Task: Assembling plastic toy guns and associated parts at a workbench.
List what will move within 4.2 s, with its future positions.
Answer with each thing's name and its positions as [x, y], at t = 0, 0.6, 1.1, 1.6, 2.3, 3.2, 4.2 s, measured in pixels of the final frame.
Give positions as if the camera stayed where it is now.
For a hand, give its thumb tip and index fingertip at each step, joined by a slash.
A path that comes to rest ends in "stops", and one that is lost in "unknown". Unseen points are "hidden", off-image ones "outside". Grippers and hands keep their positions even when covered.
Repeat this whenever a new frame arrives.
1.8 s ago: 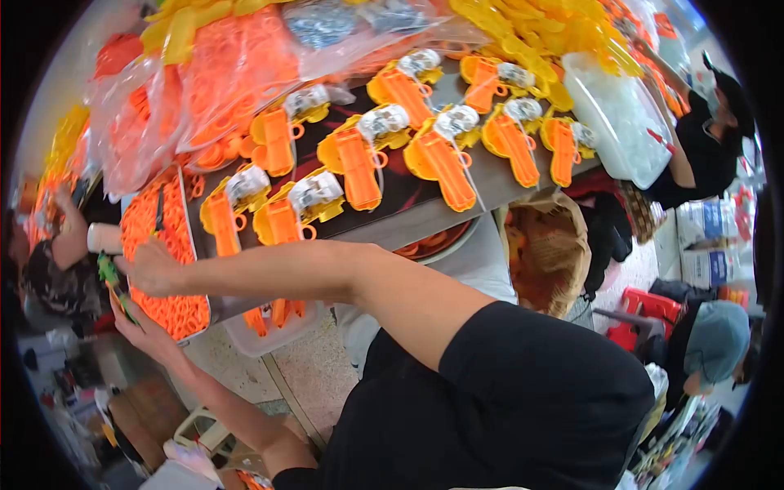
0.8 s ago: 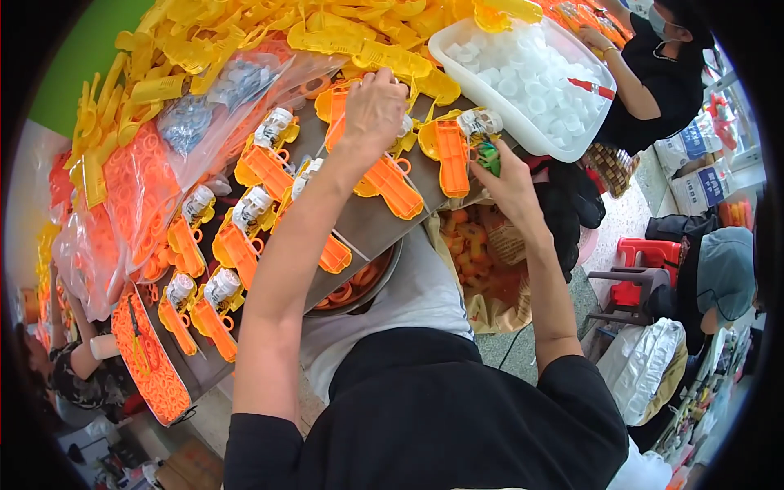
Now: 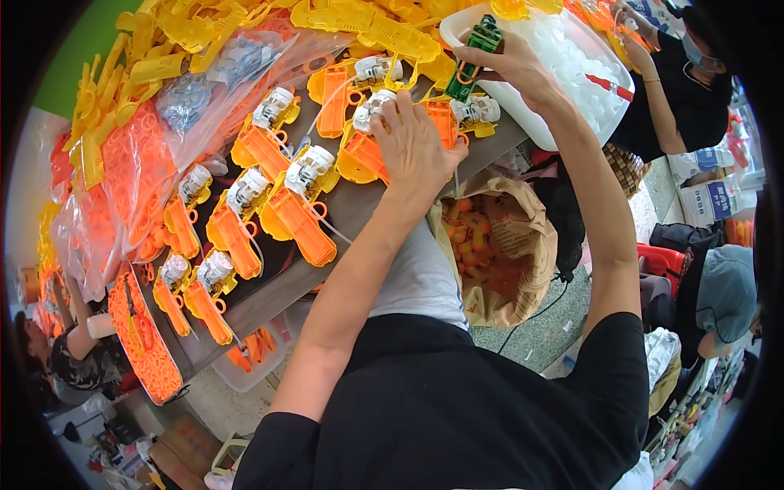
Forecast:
green battery tester: [473, 59] [446, 64] [441, 50] [341, 85] [355, 26] [336, 31] [394, 42]
orange and yellow toy gun: [339, 91] [339, 91] [339, 91] [339, 91] [339, 91] [345, 82] [361, 80]
orange and yellow toy gun: [365, 147] [365, 147] [365, 147] [348, 148] [345, 154] stops
orange and yellow toy gun: [443, 122] [440, 123] [449, 141] stops
left hand: [459, 144]/[419, 118] [453, 139]/[420, 118] [361, 180]/[348, 144] [370, 165]/[326, 152] [350, 147]/[308, 133] [349, 99]/[326, 93] [367, 78]/[369, 72]
right hand: [456, 53]/[458, 45] [432, 66]/[433, 53] [426, 42]/[427, 40] [318, 91]/[326, 74] [341, 2]/[350, 4] [316, 29]/[330, 27] [392, 57]/[397, 45]

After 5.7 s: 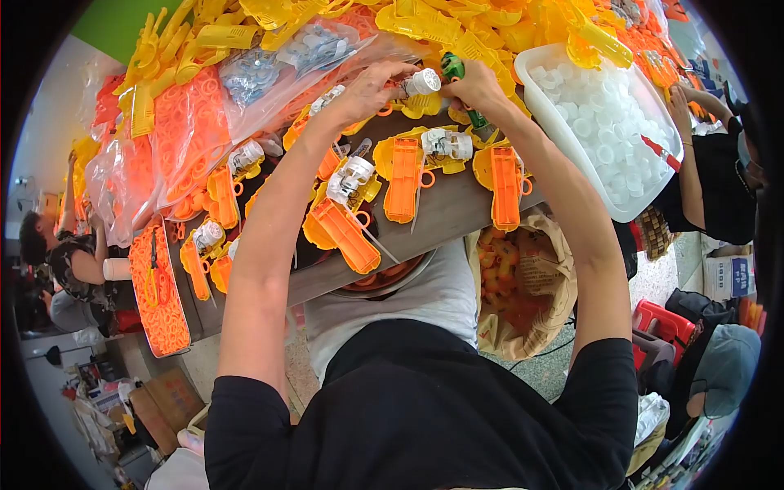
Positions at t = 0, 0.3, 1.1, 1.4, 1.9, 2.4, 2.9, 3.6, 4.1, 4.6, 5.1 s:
green battery tester: [462, 86] [463, 80] [470, 77] [469, 75] [464, 74] [466, 81] [478, 33] [430, 50] [427, 51] [442, 38] [333, 53]
orange and yellow toy gun: [387, 96] [386, 96] [394, 93] [393, 92] [390, 93] [392, 98] [418, 104] [417, 102] [419, 103] [394, 111] [394, 111]
left hand: [405, 94]/[416, 72] [401, 87]/[420, 68] [403, 83]/[424, 68] [404, 86]/[422, 68] [397, 88]/[414, 74] [399, 93]/[416, 76] [428, 100]/[434, 76] [415, 115]/[397, 92] [415, 118]/[400, 101] [377, 113]/[354, 95] [313, 132]/[298, 113]
right hand: [442, 93]/[450, 87] [442, 84]/[452, 76] [446, 78]/[455, 74] [444, 77]/[454, 73] [441, 76]/[450, 71] [440, 82]/[448, 77] [462, 9]/[466, 25] [409, 39]/[430, 56] [404, 42]/[432, 58] [424, 23]/[441, 43] [316, 47]/[337, 60]

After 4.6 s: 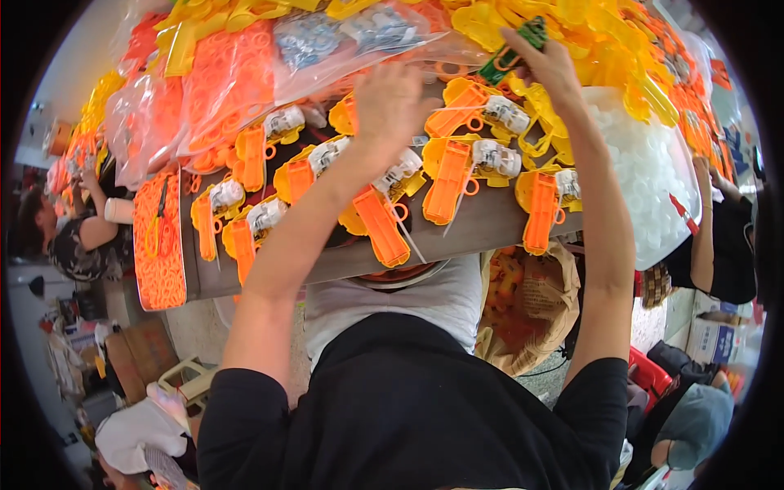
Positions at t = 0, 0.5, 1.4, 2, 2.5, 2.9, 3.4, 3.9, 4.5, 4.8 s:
green battery tester: [512, 51] [402, 38] [348, 54] [355, 57] [359, 124] [354, 138] [341, 119] [282, 121] stops
orange and yellow toy gun: [379, 211] [379, 211] [379, 211] [379, 211] [357, 206] [363, 196] [359, 211] stops
left hand: [430, 109]/[411, 84] [358, 111]/[346, 89] [386, 117]/[341, 102] [372, 134]/[331, 112] [355, 217]/[333, 192] [377, 211]/[344, 195] [337, 204]/[303, 195] [323, 189]/[289, 183] stops
right hand: [500, 32]/[508, 55] [387, 26]/[402, 45] [322, 56]/[348, 56] [333, 49]/[356, 49] [332, 119]/[368, 132] [328, 138]/[352, 140] [313, 110]/[344, 123] [256, 131]/[289, 124] stops

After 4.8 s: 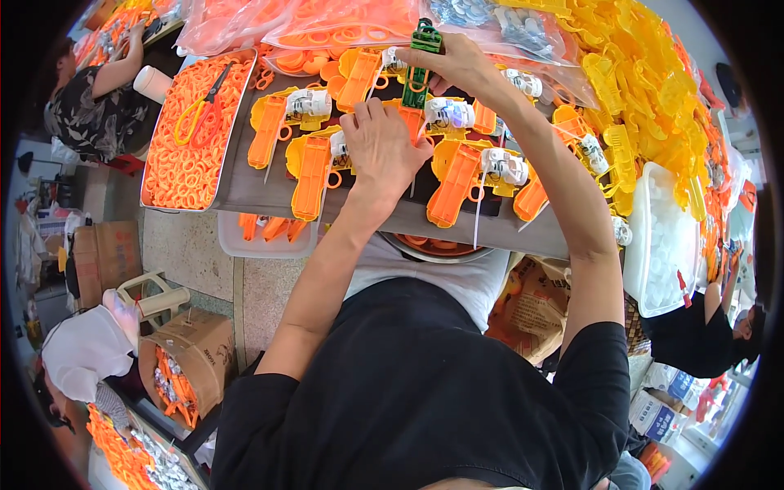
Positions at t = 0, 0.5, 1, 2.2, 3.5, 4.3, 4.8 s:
green battery tester: [420, 65] [419, 17] [379, 19] [311, 101] [273, 65] [208, 98] [164, 136]
left hand: [418, 142]/[390, 122] [378, 90]/[349, 77] [384, 87]/[356, 71] [336, 176]/[306, 157] [288, 128]/[272, 124] [212, 120]/[197, 101] [167, 147]/[149, 144]
right hand: [397, 55]/[417, 64] [403, 4]/[421, 29] [360, 12]/[384, 26] [291, 94]/[323, 101] [257, 58]/[281, 63] [255, 107]/[271, 97] [647, 221]/[648, 217]

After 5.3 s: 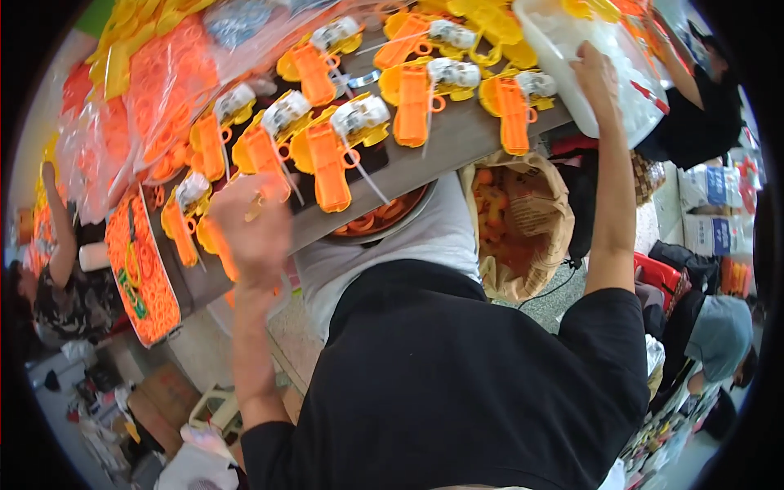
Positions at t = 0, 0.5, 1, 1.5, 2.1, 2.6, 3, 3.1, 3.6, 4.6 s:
orange and yellow toy gun: [328, 153] [328, 153] [328, 153] [328, 153] [328, 153] [328, 153] [326, 147] [327, 150] [318, 144] [326, 133]
translucent white bottle cap: hidden [431, 144] [408, 144] [403, 155] [377, 168] [355, 150] [354, 164] [348, 163] [367, 142] [372, 142]
left hand: [275, 201]/[271, 186] [367, 191]/[371, 183] [377, 149]/[377, 138] [387, 161]/[385, 152] [381, 180]/[374, 157] [359, 162]/[357, 135] [357, 173]/[351, 150] [352, 174]/[345, 152] [359, 152]/[365, 136] [353, 158]/[354, 140]
right hand: [573, 59]/[580, 52] [447, 140]/[434, 125] [428, 135]/[401, 125] [419, 141]/[394, 139] [386, 169]/[387, 157] [394, 185]/[400, 178] [356, 120]/[352, 96] [356, 118]/[352, 96] [352, 121]/[353, 100] [355, 127]/[356, 108]

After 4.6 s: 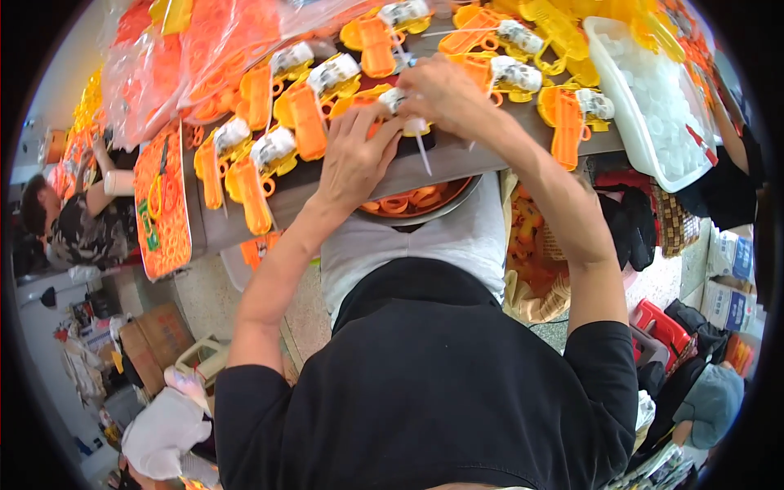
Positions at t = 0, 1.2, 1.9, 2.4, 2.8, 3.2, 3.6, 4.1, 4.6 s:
orange and yellow toy gun: [370, 108] [359, 128] stops
orange and yellow toy gun: [307, 110] [307, 110] [307, 110] [307, 110] [307, 110] [307, 110] [307, 110] [298, 106] [291, 99]
translucent white bottle cap: hidden [452, 77] [342, 95] [346, 95] [347, 98] [324, 121] [317, 106] [311, 118] [337, 91]
left hand: [393, 138]/[397, 120] [322, 172]/[323, 166] [324, 108]/[316, 103] [323, 107]/[317, 103] [331, 109]/[325, 101] [339, 136]/[321, 110] [320, 117]/[313, 95] [314, 121]/[309, 108] [329, 104]/[333, 91]
right hand: [400, 109]/[405, 91] [462, 84]/[450, 77] [352, 83]/[339, 83] [355, 83]/[343, 80] [354, 87]/[344, 84] [337, 126]/[335, 109] [345, 141]/[348, 132] [328, 91]/[323, 72] [329, 80]/[330, 66]

